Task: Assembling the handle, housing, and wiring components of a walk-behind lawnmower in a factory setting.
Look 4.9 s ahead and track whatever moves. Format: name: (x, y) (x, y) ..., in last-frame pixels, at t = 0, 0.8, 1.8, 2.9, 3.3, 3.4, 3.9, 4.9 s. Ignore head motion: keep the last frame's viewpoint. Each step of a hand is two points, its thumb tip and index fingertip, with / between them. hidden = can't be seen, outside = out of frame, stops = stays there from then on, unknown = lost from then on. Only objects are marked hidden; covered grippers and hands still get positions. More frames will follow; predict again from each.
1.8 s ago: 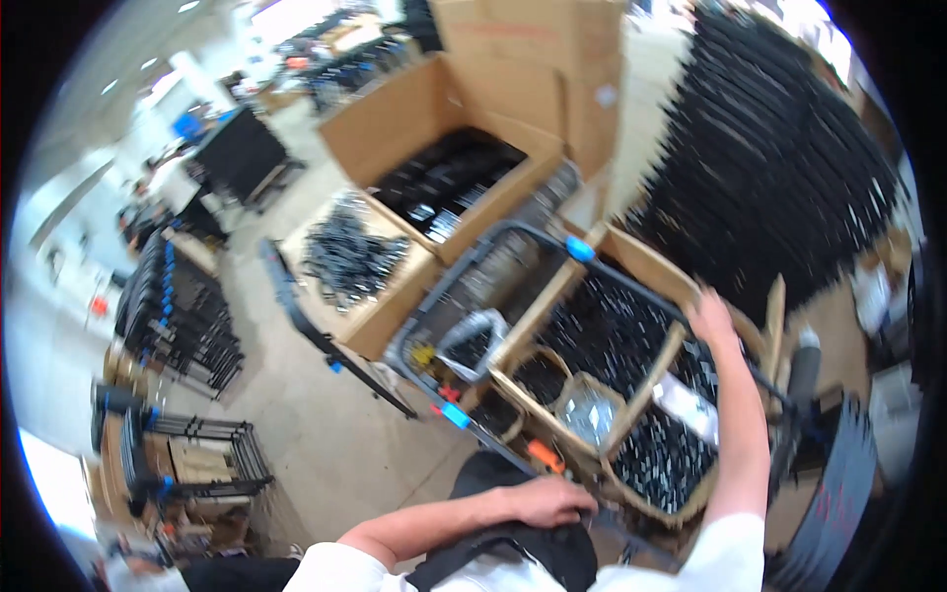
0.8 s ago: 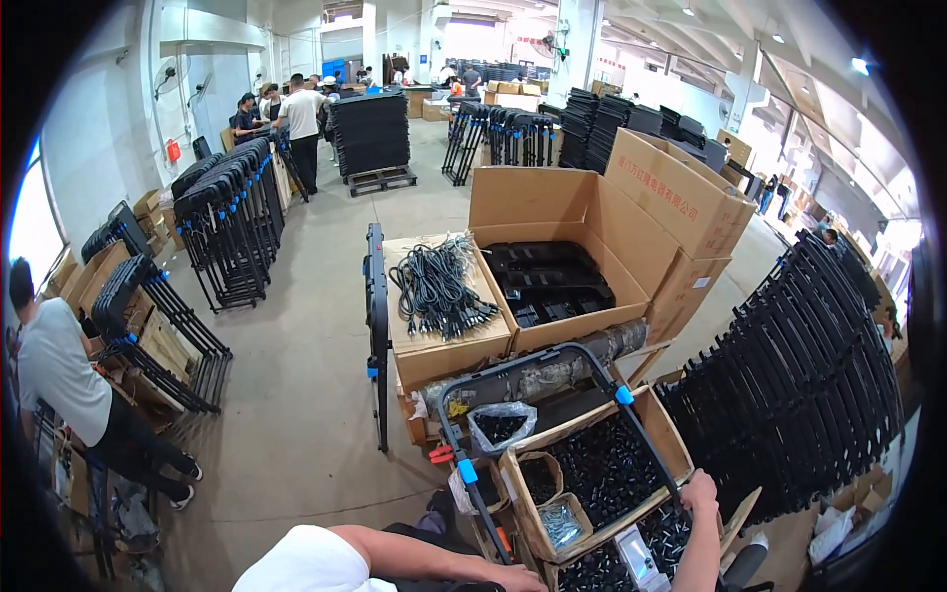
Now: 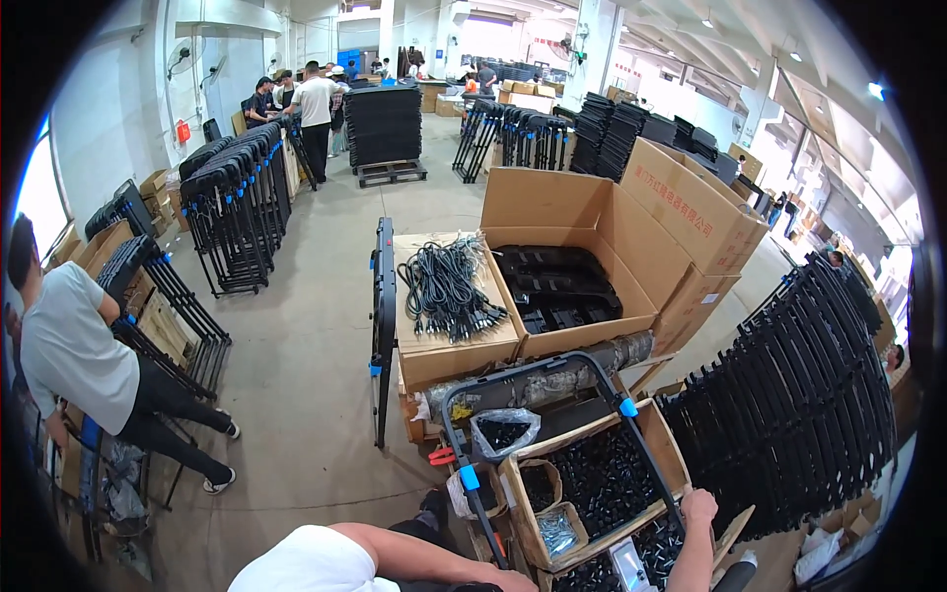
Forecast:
right hand: (685, 492)/(695, 500) (683, 514)/(690, 507) (683, 521)/(686, 520) (681, 515)/(685, 512) (673, 511)/(682, 505) (673, 514)/(684, 507) (673, 499)/(687, 491) (673, 499)/(689, 490)

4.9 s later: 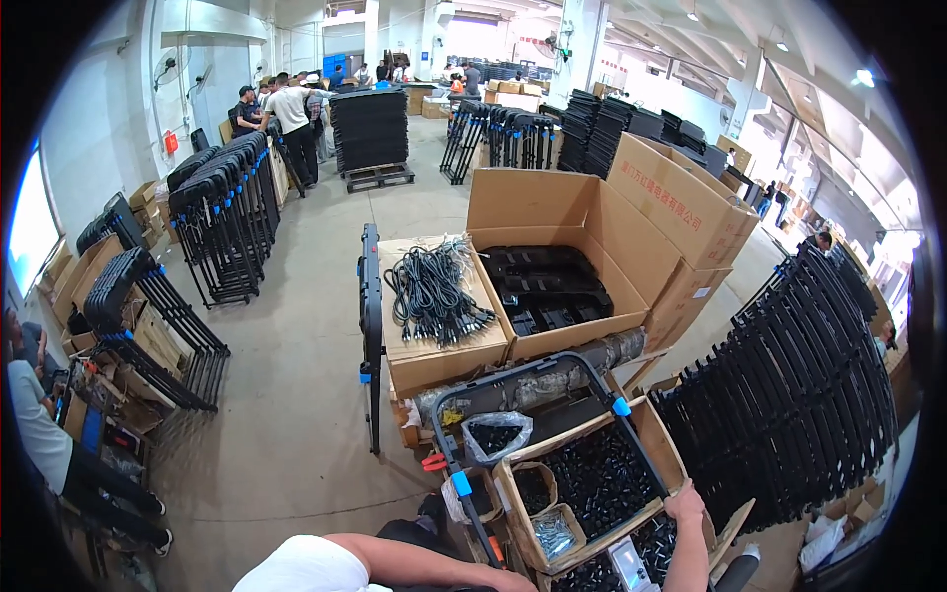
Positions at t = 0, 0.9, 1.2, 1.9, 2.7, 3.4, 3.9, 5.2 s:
black tubular mower handle with blue clips: (562, 466) (565, 470) (563, 472) (585, 501) (586, 490) (586, 498) (591, 508) (579, 511)
black power cord with white wire ends: hidden hidden hidden (432, 297) (423, 242) (506, 250) (514, 515) (517, 512)
left hand: outside outside (511, 517)/(522, 511) (424, 297)/(414, 296) (431, 239)/(423, 251) (502, 270)/(506, 281) (496, 516)/(495, 508) (494, 516)/(491, 504)
right hand: (674, 498)/(691, 489) (644, 519)/(668, 507) outside/(539, 591) outside outside outside outside outside

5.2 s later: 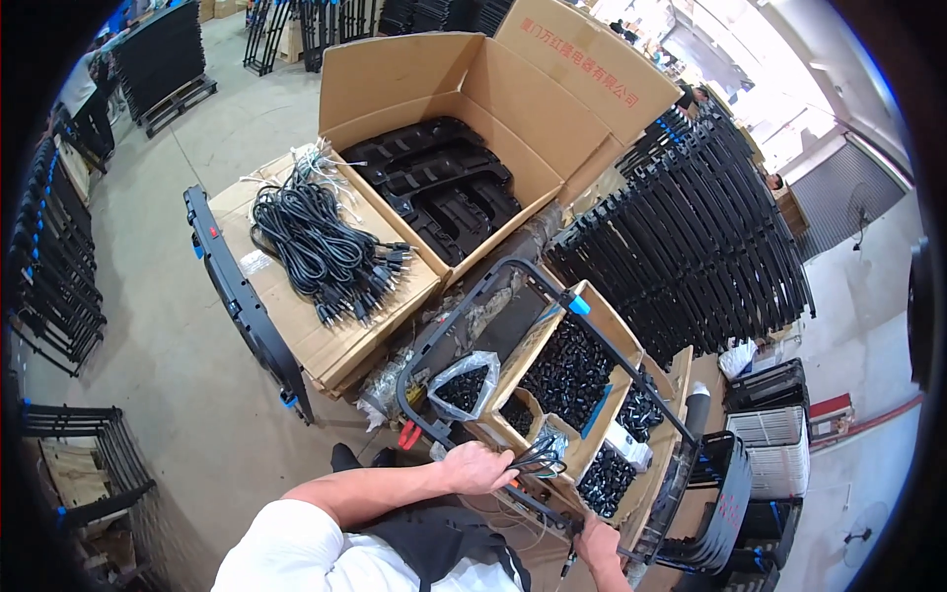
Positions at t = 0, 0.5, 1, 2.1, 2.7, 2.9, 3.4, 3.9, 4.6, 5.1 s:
black power cord with white wire ends: (530, 460) (523, 460) (523, 463) (531, 474) (501, 505) (495, 518) (530, 508) (468, 539) (430, 545) (414, 542)
left hand: (513, 475)/(499, 463) (510, 476)/(493, 466) (509, 476)/(493, 464) (524, 483)/(521, 494) (507, 517)/(509, 531) (500, 534)/(499, 546) (406, 521)/(410, 502) (454, 495)/(478, 485) (432, 507)/(430, 495) (407, 502)/(398, 501)
right hand: (585, 536)/(589, 533) (579, 533)/(580, 534) (567, 531)/(579, 525) (582, 437)/(563, 429) (583, 401)/(574, 403) (604, 396)/(595, 397) (529, 522)/(510, 508) (479, 564)/(460, 549) (444, 564)/(427, 549) (439, 565)/(428, 548)

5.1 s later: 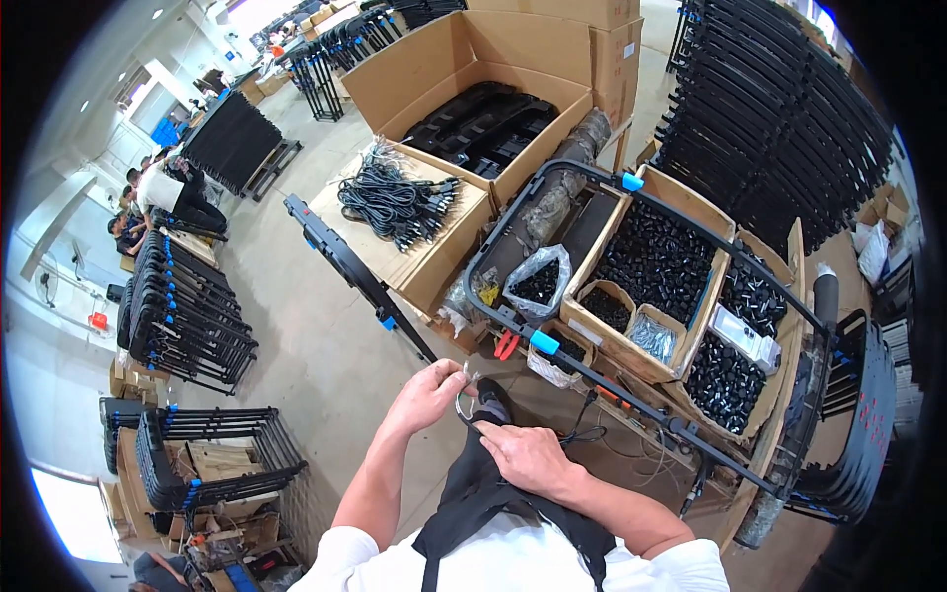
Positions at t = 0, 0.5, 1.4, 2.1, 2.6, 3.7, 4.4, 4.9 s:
black power cord with white wire ends: (468, 417) (467, 426) (417, 417) (485, 385) (491, 374) (476, 371) (477, 363) (480, 362)
left hand: (460, 372)/(461, 380) (463, 380)/(481, 410) (399, 349)/(431, 350) (487, 339)/(495, 345) (493, 332)/(499, 343) (487, 329)/(492, 340) (458, 363)/(473, 367) (470, 380)/(473, 391)
right hand: (488, 443)/(482, 425) (487, 449)/(480, 432) (432, 450)/(423, 433) (487, 399)/(486, 396) (493, 390)/(490, 386) (480, 381)/(475, 380) (479, 350)/(467, 352) (486, 342)/(494, 347)

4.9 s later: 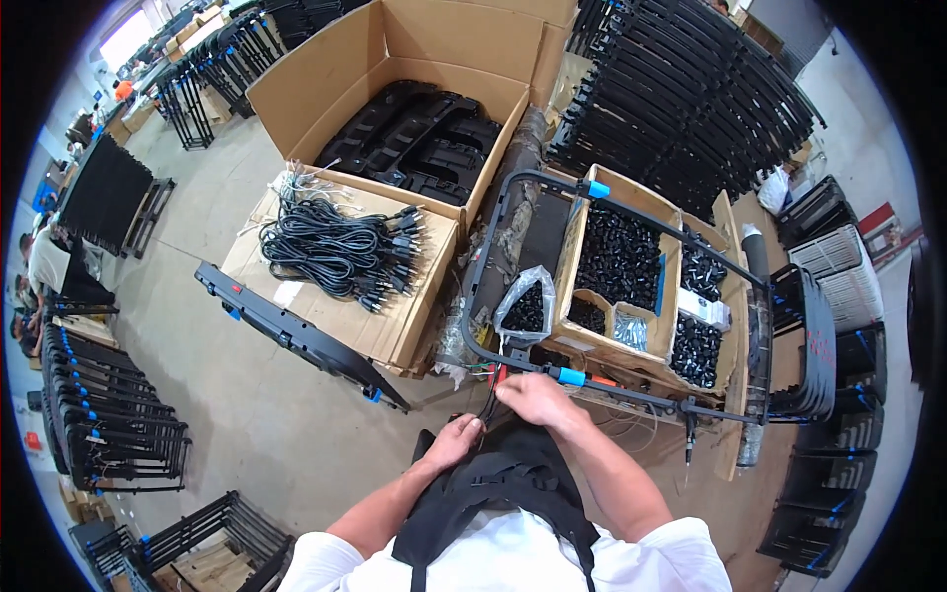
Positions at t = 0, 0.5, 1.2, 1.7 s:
black power cord with white wire ends: (488, 406) (473, 394) (485, 374) (483, 357)
left hand: (478, 424)/(481, 432) (458, 416)/(463, 424) (481, 409)/(483, 413) (486, 381)/(487, 380)
right hand: (502, 389)/(503, 388) (494, 340)/(497, 352) (503, 282)/(501, 296) (499, 292)/(500, 306)

